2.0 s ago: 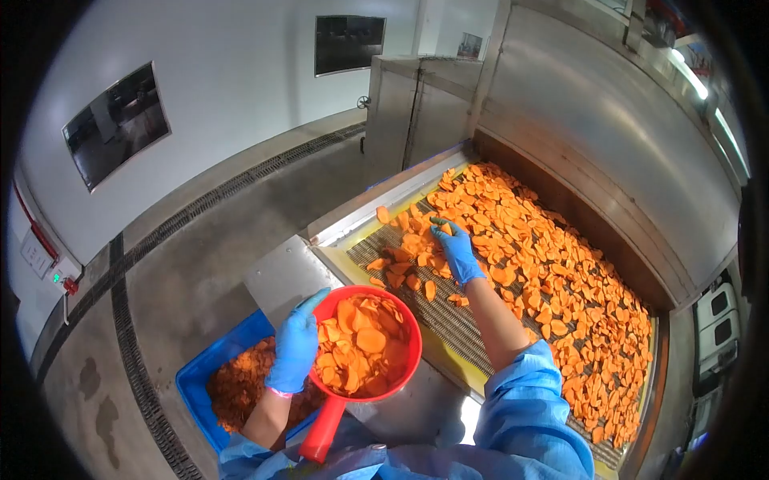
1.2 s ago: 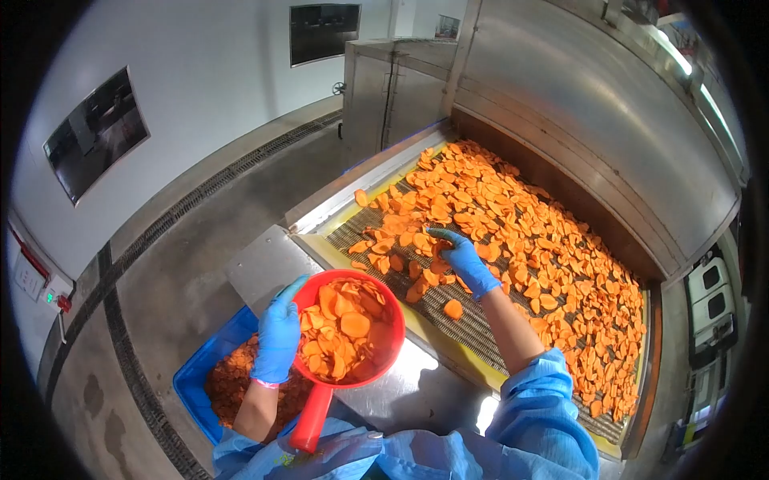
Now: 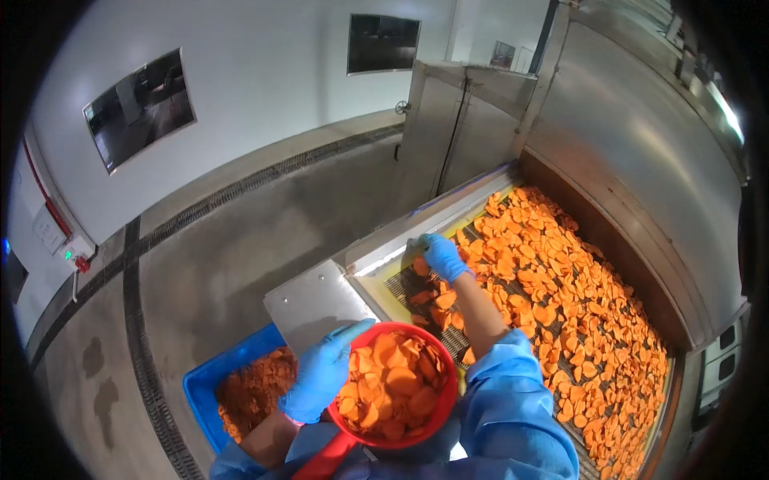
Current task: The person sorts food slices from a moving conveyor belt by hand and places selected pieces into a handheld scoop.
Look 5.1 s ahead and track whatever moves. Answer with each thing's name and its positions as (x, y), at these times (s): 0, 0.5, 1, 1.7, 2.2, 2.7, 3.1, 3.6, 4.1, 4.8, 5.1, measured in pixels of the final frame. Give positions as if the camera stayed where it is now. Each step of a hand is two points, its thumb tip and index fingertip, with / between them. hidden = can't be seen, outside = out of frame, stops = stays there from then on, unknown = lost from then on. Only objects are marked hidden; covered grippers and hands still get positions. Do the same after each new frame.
red plastic scoop: (390, 386) (393, 386) (392, 387) (393, 393) (388, 394) (377, 385) (381, 393) (403, 411) (401, 408) stops
handful of orange slices: hidden hidden hidden hidden hidden hidden hidden (370, 410) (527, 382) (579, 376) (581, 397)
left hand: (344, 349)/(368, 325) (346, 351)/(370, 324) (347, 351)/(368, 327) (347, 356)/(367, 333) (347, 355)/(366, 331) (345, 346)/(356, 330) (354, 357)/(367, 340) (367, 372)/(381, 353) stops
right hand: (426, 248)/(419, 240) (447, 278)/(445, 262) (464, 278)/(465, 265) (517, 259)/(517, 251) (535, 303)/(533, 295) (378, 428)/(346, 388) (370, 432)/(345, 402) (380, 427)/(363, 406) (521, 393)/(520, 370) (578, 376)/(582, 363) (583, 397)/(592, 373)

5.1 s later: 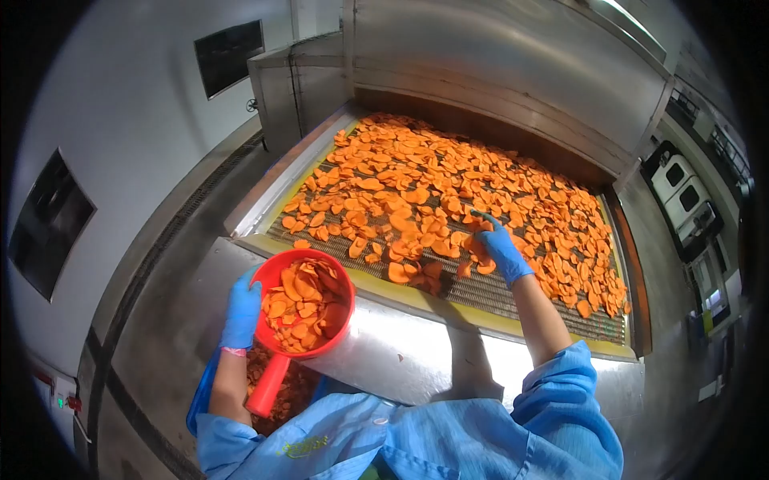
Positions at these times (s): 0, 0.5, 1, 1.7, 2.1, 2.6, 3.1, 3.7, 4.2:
handful of orange slices: (476, 239) (492, 243) (483, 273) hidden hidden hidden hidden hidden hidden
right hand: (476, 237)/(473, 214) (489, 247)/(487, 234) (485, 283)/(485, 258) (457, 238)/(453, 225) (463, 217)/(461, 202) (424, 246)/(424, 233) (396, 250)/(387, 242) (391, 279)/(392, 275) (399, 245)/(398, 236)

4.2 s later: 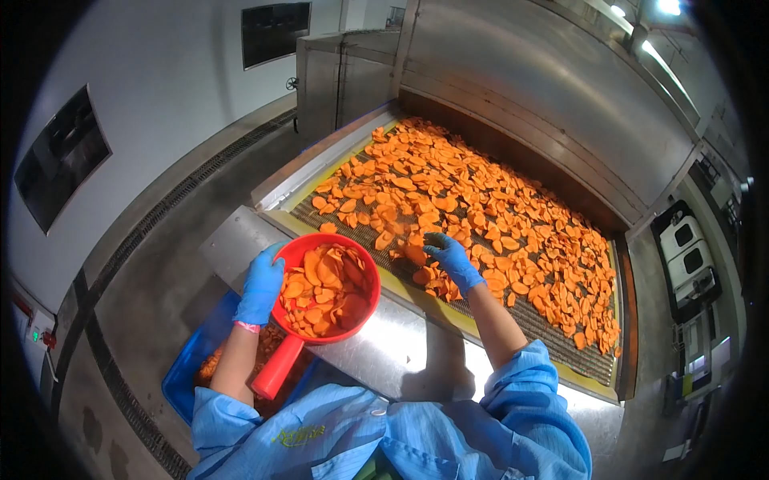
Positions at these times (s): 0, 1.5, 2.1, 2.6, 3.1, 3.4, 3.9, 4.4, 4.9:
red plastic scoop: (323, 290) (343, 296) (525, 297) (530, 302) (495, 292) (471, 289) (408, 275) (413, 279) (416, 281)
handful of orange slices: hidden hidden (497, 273) (514, 291) (565, 303) (568, 298) (563, 320) hidden hidden
left hand: (281, 260)/(286, 245) (320, 367)/(334, 361) (488, 343)/(480, 344) (512, 344)/(507, 349) (477, 347)/(473, 346) (452, 355)/(447, 352) (397, 347)/(403, 341) (397, 346)/(406, 343) (402, 356)/(402, 348)
right hand: (427, 247)/(426, 239) (336, 293)/(323, 274) (491, 293)/(504, 267) (515, 303)/(514, 285) (566, 301)/(563, 291) (564, 300)/(571, 293) (564, 322)/(568, 315) (538, 313)/(544, 297) (524, 313)/(525, 301)

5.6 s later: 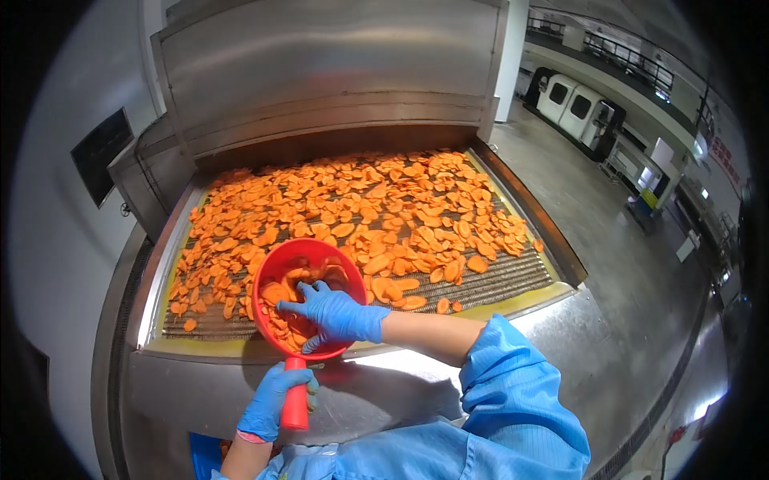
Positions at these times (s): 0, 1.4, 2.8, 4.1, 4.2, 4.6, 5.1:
red plastic scoop: (308, 300) (329, 301) (274, 319) (320, 303) (319, 305) (336, 305) (352, 294)
handful of orange slices: (297, 322) (465, 251) (434, 253) hidden hidden hidden hidden
handful of orange slices: hidden hidden hidden hidden hidden (340, 324) (346, 302)
left hand: (308, 373)/(309, 372) (323, 364)/(325, 367) (280, 384)/(290, 379) (328, 366)/(328, 368) (332, 366)/(330, 369) (345, 361)/(344, 364) (350, 355)/(348, 355)
right hand: (310, 349)/(280, 303) (458, 253)/(456, 245) (430, 254)/(434, 249) (316, 338)/(306, 328) (327, 322)/(314, 306) (342, 345)/(322, 304) (355, 314)/(342, 296)

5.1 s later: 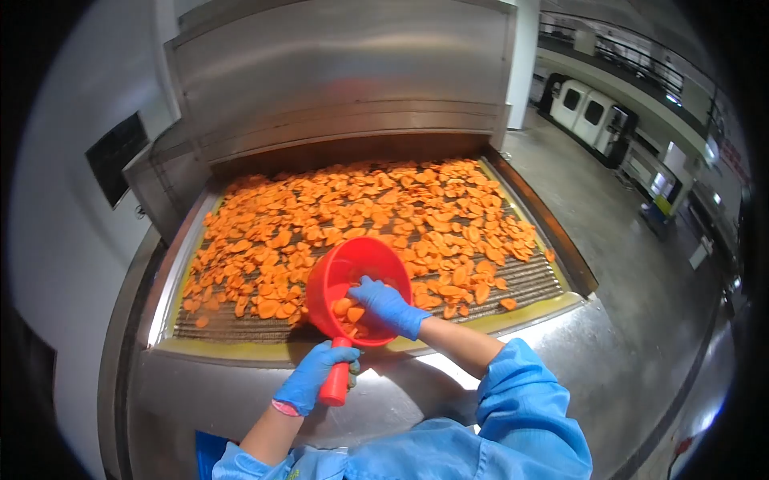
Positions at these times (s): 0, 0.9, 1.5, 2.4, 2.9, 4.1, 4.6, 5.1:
red plastic scoop: (358, 293) (379, 289) (345, 302) (294, 323) (291, 327) (290, 333) stops
handful of orange slices: (354, 302) (549, 250) (556, 248) (565, 248) hidden hidden hidden hidden
left hand: (354, 351)/(352, 351) (363, 347)/(365, 349) (332, 362)/(338, 365) (290, 387)/(305, 384) (288, 391)/(304, 386) (287, 393)/(296, 401) stops
right hand: (362, 314)/(350, 296) (545, 251)/(546, 247) (554, 246)/(556, 246) (563, 251)/(565, 249) (547, 298)/(548, 288) (529, 265)/(532, 263) (526, 264)/(531, 258) (533, 264)/(531, 265)

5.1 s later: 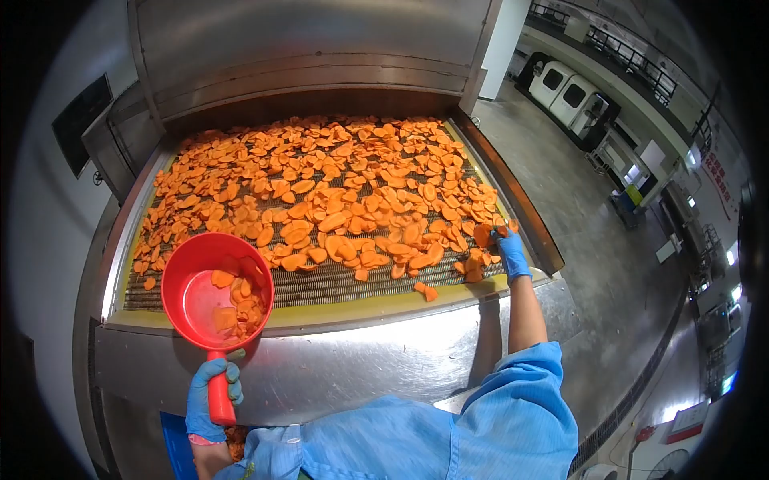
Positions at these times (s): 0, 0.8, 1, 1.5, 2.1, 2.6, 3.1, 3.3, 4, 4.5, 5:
red plastic scoop: (217, 293) (215, 293) (219, 294) (229, 291) (229, 297) (230, 298) (253, 286) (288, 281) (288, 267) (259, 257) (222, 269)
handful of orange slices: hidden hidden hidden hidden hidden hidden (267, 303) (288, 300) (287, 275) (367, 214) (404, 248)
left hand: (218, 360)/(230, 363) (217, 361)/(229, 364) (219, 362)/(228, 369) (229, 366)/(244, 358) (229, 371)/(244, 363) (230, 375)/(244, 367) (259, 362)/(262, 362) (292, 357)/(292, 359) (300, 335)/(295, 329) (269, 326)/(270, 322) (231, 342)/(232, 339)
right hand: (492, 228)/(490, 229) (527, 236)/(531, 235) (520, 244)/(534, 228) (479, 241)/(482, 227) (504, 256)/(507, 253) (425, 294)/(423, 288) (403, 275)/(393, 257) (308, 294)/(290, 264) (280, 299)/(279, 268) (358, 215)/(356, 209) (394, 247)/(395, 237)

